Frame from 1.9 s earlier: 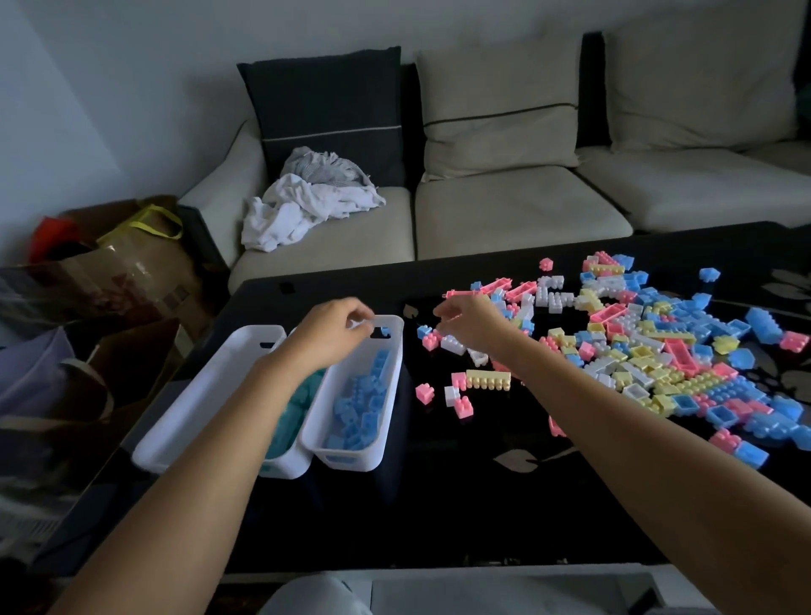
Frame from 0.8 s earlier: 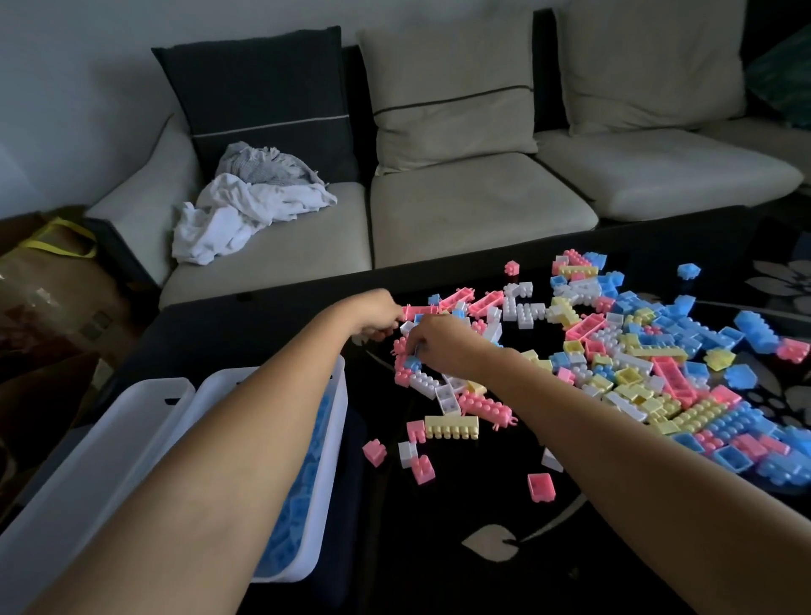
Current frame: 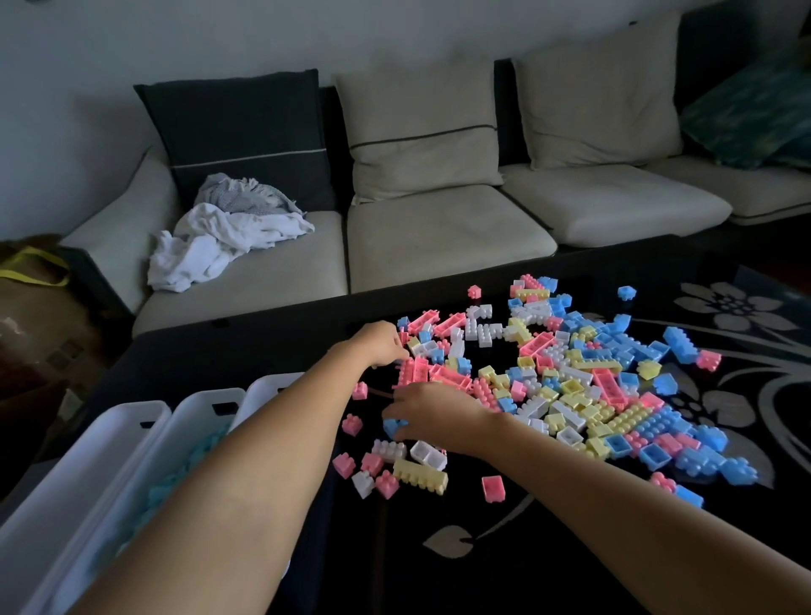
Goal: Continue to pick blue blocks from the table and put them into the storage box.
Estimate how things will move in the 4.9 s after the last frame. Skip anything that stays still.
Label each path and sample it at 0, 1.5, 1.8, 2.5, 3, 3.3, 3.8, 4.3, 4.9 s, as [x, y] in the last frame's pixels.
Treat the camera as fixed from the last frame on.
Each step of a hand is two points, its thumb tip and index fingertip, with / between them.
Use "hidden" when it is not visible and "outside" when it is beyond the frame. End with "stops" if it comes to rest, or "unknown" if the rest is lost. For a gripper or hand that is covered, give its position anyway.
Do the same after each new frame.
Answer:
handful of small blue blocks: [394, 426] hidden hidden [449, 359] [484, 340] [547, 336] [559, 366] [563, 388] [379, 408]
handful of small blue blocks: [403, 337] [390, 386] hidden hidden hidden hidden hidden hidden [285, 419]
left hand: [407, 357]/[399, 357] [399, 387]/[397, 370] [412, 348]/[420, 320] [418, 333]/[408, 330] [421, 308]/[419, 329] [442, 334]/[423, 342] [466, 370]/[427, 362] [470, 363]/[444, 375] [267, 407]/[280, 427]
right hand: [394, 423]/[384, 417] [475, 366]/[464, 333] [456, 365]/[442, 339] [457, 358]/[441, 347] [484, 346]/[487, 342] [541, 316]/[538, 321] [554, 352]/[539, 356] [556, 372]/[545, 375] [368, 397]/[371, 401]

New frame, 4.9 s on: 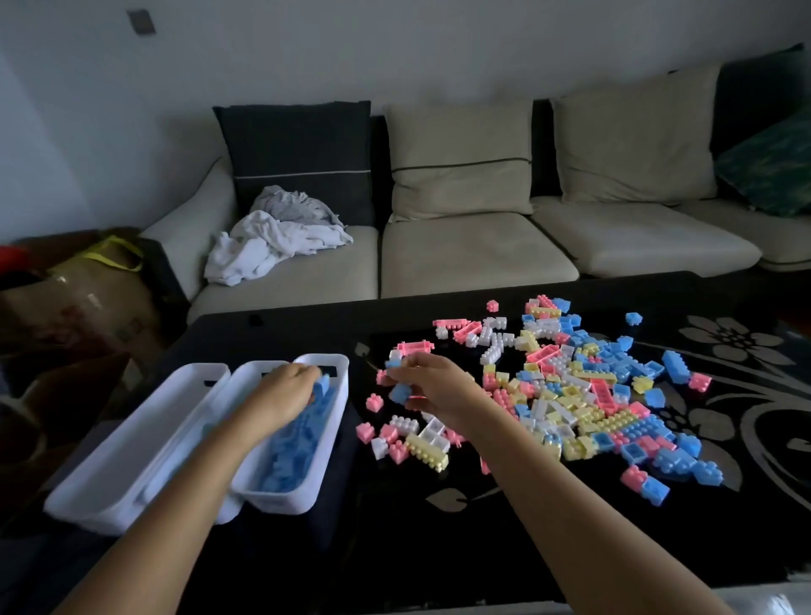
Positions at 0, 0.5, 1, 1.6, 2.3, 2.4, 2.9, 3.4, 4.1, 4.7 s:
handful of small blue blocks: hidden hidden hidden [513, 410] hidden hidden hidden [488, 388] [396, 381] [309, 374]
left hand: [309, 373]/[317, 390] [297, 407]/[295, 413] [477, 416]/[472, 411] [507, 423]/[530, 411] [512, 422]/[514, 383] [510, 422]/[517, 382] [494, 395]/[508, 375] [488, 381]/[496, 366] [525, 408]/[522, 429] [317, 376]/[315, 379]
right hand: [390, 371]/[392, 374] [322, 370]/[330, 362] [542, 417]/[537, 413] [543, 454]/[517, 421] [560, 440]/[527, 424] [557, 436]/[530, 420] [537, 438]/[515, 402] [543, 443]/[525, 423] [507, 415]/[500, 378] [511, 439]/[505, 429]

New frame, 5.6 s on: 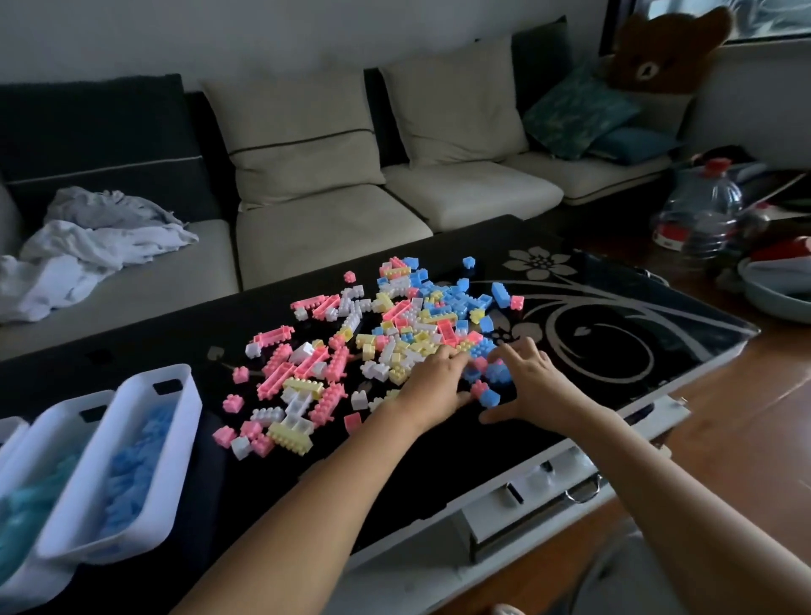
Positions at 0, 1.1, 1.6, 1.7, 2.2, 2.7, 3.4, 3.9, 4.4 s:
handful of blue blocks: hidden [472, 367] [477, 371] [477, 365] [375, 356] [129, 431] hidden hidden hidden
handful of blue blocks: [498, 374] [507, 368] [512, 372] [521, 361] [495, 342] [223, 372] hidden hidden hidden
handful of small blue blocks: hidden hidden hidden hidden hidden hidden [498, 360] [515, 348] [483, 356]
left hand: [471, 386]/[473, 356] [470, 361]/[468, 351] [479, 371]/[481, 358] [484, 364]/[475, 356] [385, 333]/[390, 340] [128, 397]/[137, 406] [252, 354]/[260, 352] [454, 365]/[464, 355] [452, 347]/[458, 330]
right hand: [480, 420]/[486, 356] [486, 381]/[489, 355] [484, 383]/[501, 371] [490, 368]/[504, 361] [489, 320]/[472, 329] [221, 339]/[215, 361] [280, 323]/[282, 330] [506, 363]/[506, 340] [472, 370]/[479, 340]

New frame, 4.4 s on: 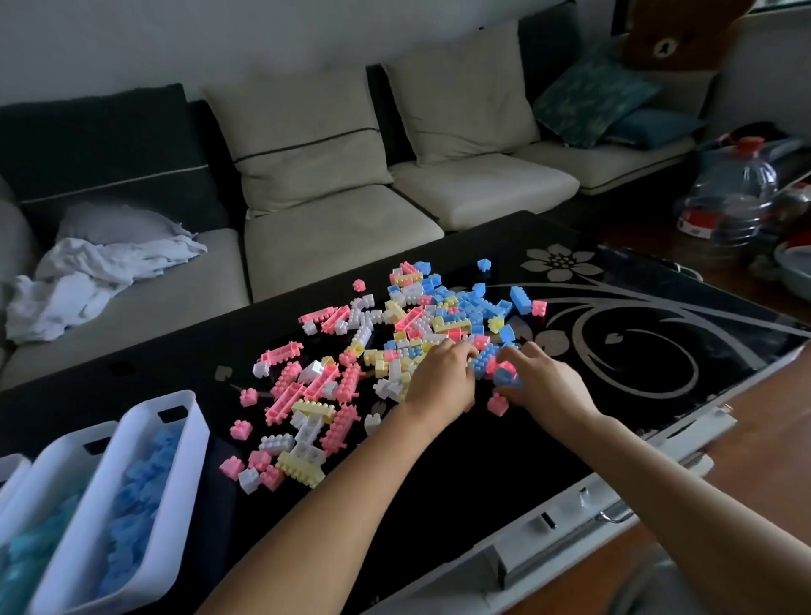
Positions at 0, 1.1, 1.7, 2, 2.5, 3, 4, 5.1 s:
bunch of blue blocks with a long brick: [483, 360] [410, 323] [389, 333] [379, 338] [237, 406] hidden hidden hidden
handful of small blue blocks: [506, 377] [542, 334] [500, 342] [499, 345] [506, 346] hidden hidden hidden
left hand: [469, 363]/[475, 343] [395, 313]/[407, 311] [396, 347]/[390, 354] [384, 342]/[377, 350] [259, 355]/[265, 380] [105, 427]/[110, 459] [355, 345]/[366, 335] [415, 363]/[428, 349]
right hand: [492, 387]/[498, 354] [537, 315]/[530, 315] [486, 353]/[495, 333] [485, 353]/[493, 329] [488, 357]/[503, 345] [159, 428]/[178, 426] [420, 319]/[415, 318] [475, 337]/[475, 321]

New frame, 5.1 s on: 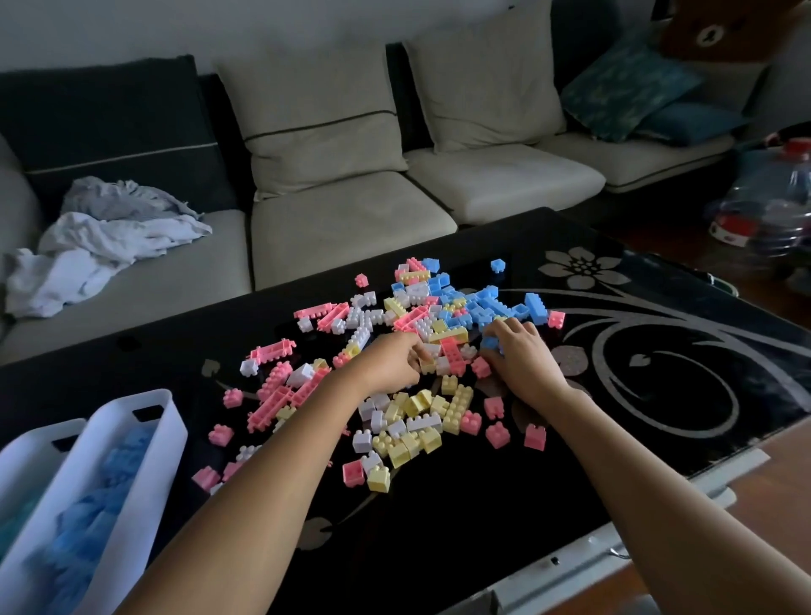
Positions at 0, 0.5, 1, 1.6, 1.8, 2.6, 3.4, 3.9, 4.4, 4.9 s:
handful of small blue blocks: hidden [422, 314] [428, 312] [434, 311] [393, 330] [120, 457] hidden hidden hidden hidden
handful of small blue blocks: [490, 342] [490, 342] [493, 320] [553, 353] [562, 368] [206, 421] hidden hidden hidden hidden
left hand: [414, 374]/[430, 358] [422, 307]/[438, 294] [463, 326]/[451, 311] [451, 341]/[443, 338] [432, 347]/[422, 345] [124, 424]/[113, 461] [140, 414]/[131, 449] [370, 344]/[373, 342] [492, 338]/[478, 308] [497, 341]/[482, 318]
right hand: [483, 348]/[484, 330] [472, 332]/[486, 293] [485, 328]/[492, 303] [532, 343]/[523, 335] [537, 352]/[528, 349] [255, 360]/[248, 371] [241, 335]/[249, 338] [534, 309]/[521, 287] [520, 323]/[542, 270] [518, 314]/[518, 288]

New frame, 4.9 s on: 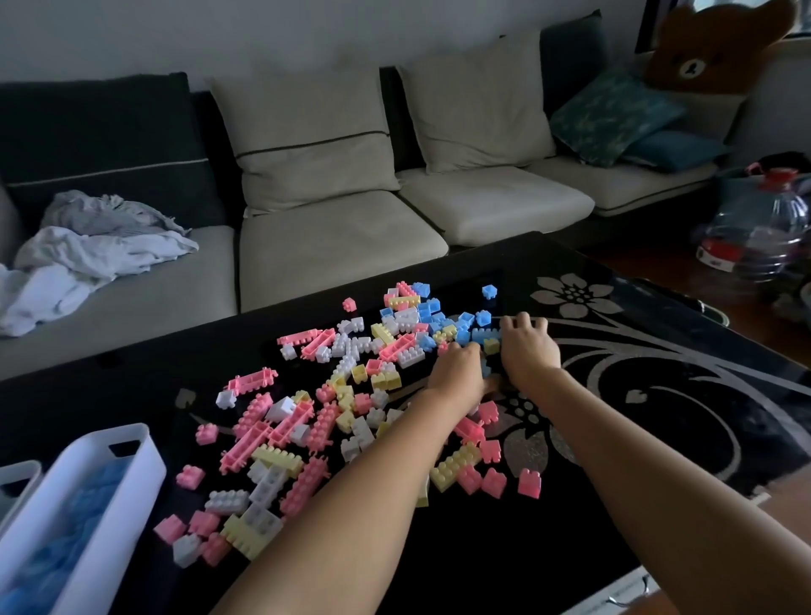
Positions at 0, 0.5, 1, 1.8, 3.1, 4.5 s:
handful of blue blocks: [484, 366] [412, 361] [169, 426] hidden hidden hidden
bunch of blue blocks with a long brick: [526, 348] [517, 365] [379, 373] [67, 512] hidden hidden
handful of small blue blocks: hidden hidden hidden [401, 362] [428, 334] [459, 322]
bunch of blue blocks with a long brick: hidden [492, 352] [492, 352] [492, 352] [471, 335] [500, 327]
left hand: [489, 374]/[473, 349] [410, 340]/[421, 351] [182, 392]/[179, 416] [17, 532]/outside [430, 343]/[430, 324] [463, 330]/[459, 317]
right hand: [511, 345]/[510, 317] [515, 362]/[515, 350] [366, 342]/[346, 349] [65, 447]/[70, 429] [453, 350]/[471, 298] [488, 320]/[498, 323]

